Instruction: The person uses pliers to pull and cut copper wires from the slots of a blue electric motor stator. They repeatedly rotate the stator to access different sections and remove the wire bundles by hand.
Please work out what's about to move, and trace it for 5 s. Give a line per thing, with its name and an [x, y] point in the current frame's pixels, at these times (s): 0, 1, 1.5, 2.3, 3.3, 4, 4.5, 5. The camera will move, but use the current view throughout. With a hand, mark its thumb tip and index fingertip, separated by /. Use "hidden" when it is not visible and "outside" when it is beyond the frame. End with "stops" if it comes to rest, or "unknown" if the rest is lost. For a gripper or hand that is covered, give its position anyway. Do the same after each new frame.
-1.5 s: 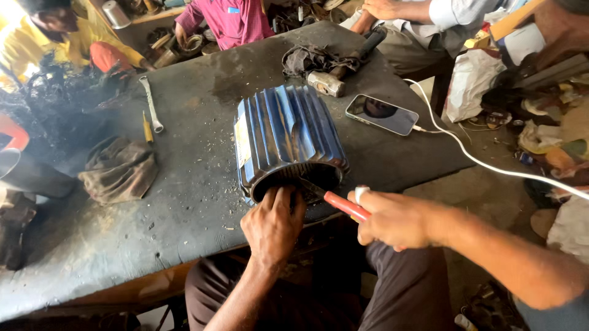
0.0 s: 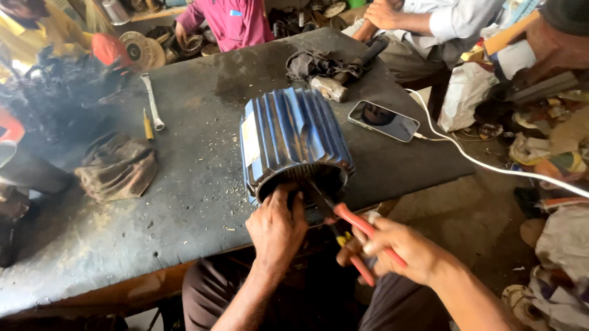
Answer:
blue finned motor stator: [295, 147] [299, 141] [297, 146] [297, 146] [250, 160] [253, 142] [242, 154] [259, 146]
red-handled pliers: [348, 225] [332, 234] [383, 260] [346, 238] [379, 253] [382, 252] [384, 261] [356, 273]
tangled copper wire bundle: hidden hidden [303, 199] [282, 224] hidden hidden hidden hidden
left hand: [298, 192]/[294, 188] [299, 207]/[297, 187] [309, 225]/[321, 209] [263, 176]/[261, 156] [332, 118]/[284, 93] [299, 92]/[290, 52] [289, 151]/[279, 104] [269, 101]/[236, 82]
right hand: [373, 243]/[362, 235] [342, 251]/[333, 239] [394, 308]/[381, 270] [369, 281]/[347, 241] [388, 284]/[382, 258] [400, 298]/[390, 286] [396, 293]/[386, 274] [363, 290]/[355, 269]

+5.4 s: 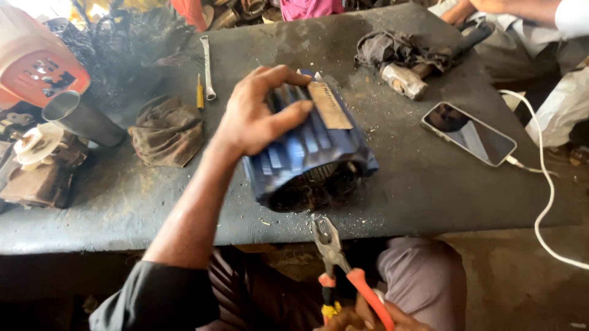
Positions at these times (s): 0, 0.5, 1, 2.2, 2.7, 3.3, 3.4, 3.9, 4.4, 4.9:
blue finned motor stator: [309, 143] [287, 143] [291, 145] [277, 148] stops
red-handled pliers: [341, 274] [311, 250] [317, 244] [315, 241] [307, 232] [294, 224] [291, 220] [302, 255] [313, 252] [320, 243]
left hand: [304, 110]/[302, 79] [272, 108]/[277, 78] [267, 109]/[275, 84] [236, 114]/[249, 93] [239, 113]/[251, 93] [239, 114]/[250, 90] [241, 112]/[249, 91] [236, 112]/[248, 93] [236, 111]/[249, 90] [235, 110]/[248, 88]
right hand: [364, 317]/[348, 283] [338, 288]/[327, 274] [317, 272]/[315, 259] [321, 268]/[311, 247] [306, 261]/[306, 245] [302, 252]/[301, 226] [298, 249]/[296, 224] [315, 277]/[309, 277] [327, 271]/[324, 277] [320, 274]/[319, 243]

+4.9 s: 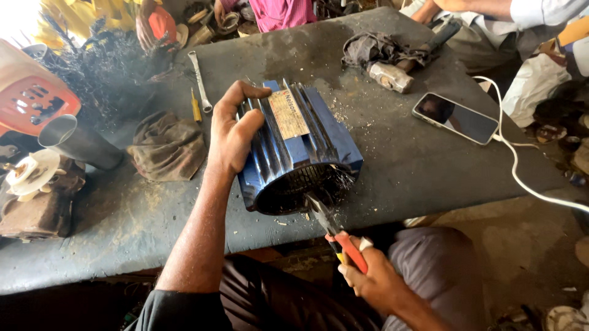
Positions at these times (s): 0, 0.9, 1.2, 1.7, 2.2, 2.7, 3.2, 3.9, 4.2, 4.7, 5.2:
blue finned motor stator: [297, 148] [299, 144] [301, 148] [293, 150] [325, 139] [323, 107] [334, 93] [338, 98] [348, 98] [366, 101] [374, 104]
red-handled pliers: [338, 236] [324, 233] [305, 211] [360, 290] [378, 285] [382, 281] [383, 276] [382, 211] [368, 167] [377, 146] [382, 175]
left hand: [255, 114]/[264, 93] [259, 113]/[266, 92] [260, 111]/[266, 92] [233, 201]/[263, 116] [293, 181]/[321, 94] [326, 43]/[283, 81] [350, 44]/[304, 29] [363, 53]/[323, 38] [379, 50]/[342, 36] [415, 61]/[379, 41] [418, 70]/[397, 51]
right hand: [343, 266]/[337, 237] [337, 242]/[322, 236] [306, 230]/[303, 199] [359, 274]/[350, 266] [381, 289]/[378, 278] [395, 292]/[391, 277] [394, 289]/[390, 273] [426, 255]/[395, 230] [391, 175]/[373, 171] [370, 166]/[372, 161] [390, 213]/[386, 179]

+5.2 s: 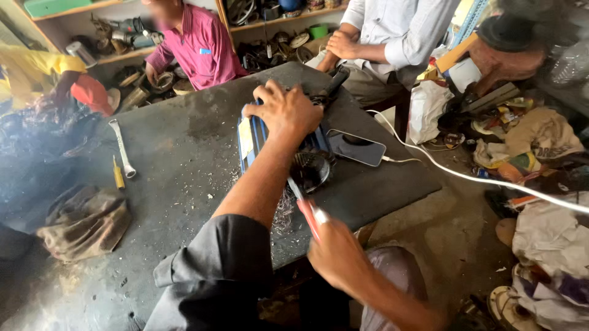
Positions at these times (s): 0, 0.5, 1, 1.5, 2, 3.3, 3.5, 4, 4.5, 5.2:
blue finned motor stator: [287, 143] [290, 145] [298, 143] [289, 141] [286, 141] [300, 159] [305, 157] [290, 167] [293, 160] [286, 166]
red-handled pliers: [306, 208] [317, 275] [348, 286] [330, 221] [314, 197] [324, 239] [322, 238] [323, 262] [336, 257] [325, 263]
left hand: [315, 109]/[296, 95] [316, 108]/[295, 91] [320, 195]/[310, 127] [267, 166]/[293, 133] [272, 164]/[295, 130] [308, 115]/[293, 95] [314, 112]/[302, 102] [274, 114]/[267, 107] [271, 115]/[267, 108] [265, 123]/[243, 102]
right hand: [319, 244]/[311, 210] [326, 268]/[326, 243] [379, 328]/[369, 291] [345, 254]/[326, 226] [318, 229]/[323, 214] [332, 277]/[328, 250] [326, 280]/[322, 260] [328, 280]/[316, 254] [362, 307]/[338, 253] [342, 314]/[332, 287]

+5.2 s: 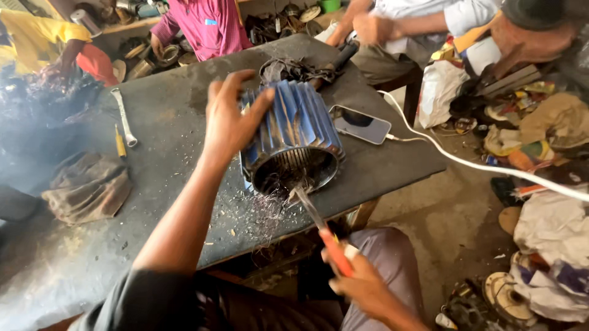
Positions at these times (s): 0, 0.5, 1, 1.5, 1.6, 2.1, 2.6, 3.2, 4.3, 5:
red-handled pliers: [327, 237] [367, 168] stops
tangled copper wire bundle: [267, 211] [264, 218] [262, 224] [265, 230] [264, 237] [291, 229] [282, 222] [288, 226] [316, 213] [330, 213]
left hand: [272, 92]/[252, 71] [295, 195]/[299, 183] [274, 225]/[241, 189] [292, 242]/[293, 227] [299, 246]/[299, 231] [285, 225]/[245, 189] [308, 250]/[306, 229] [313, 256]/[308, 232] [303, 186]/[307, 185] [305, 188]/[311, 189]
right hand: [340, 286]/[333, 260] [372, 189]/[374, 168] [308, 234]/[309, 219] [288, 216]/[293, 176] [268, 217]/[276, 184] [319, 223]/[322, 220] [308, 198]/[315, 182] [314, 227]/[320, 211] [299, 237]/[315, 191] [319, 227]/[353, 183]

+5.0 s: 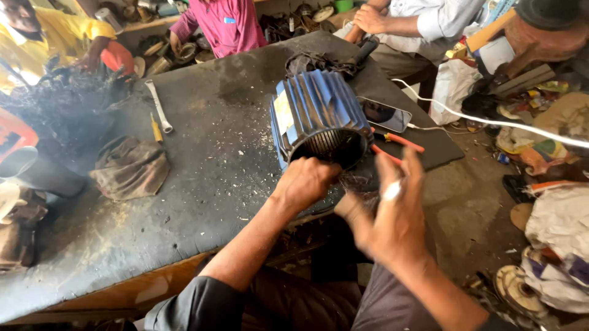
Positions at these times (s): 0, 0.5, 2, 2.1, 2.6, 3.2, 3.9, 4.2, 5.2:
tangled copper wire bundle: [354, 191] [348, 203] hidden [342, 184] [341, 189] [341, 189] [341, 189] [341, 189] [287, 208]
left hand: [325, 173]/[330, 175] [317, 183]/[332, 171] [330, 179]/[332, 178] [331, 180]/[331, 178] [313, 238]/[310, 223] [308, 305]/[322, 328] [288, 298]/[290, 289] [263, 255]/[249, 243] [354, 145]/[354, 99]
right hand: [346, 202]/[379, 161] [346, 188]/[342, 183] [346, 192]/[337, 175] [348, 185]/[346, 166] [341, 262]/[337, 254] [344, 283]/[344, 271] [381, 273]/[372, 249] [400, 229]/[403, 217] [295, 244]/[299, 211]

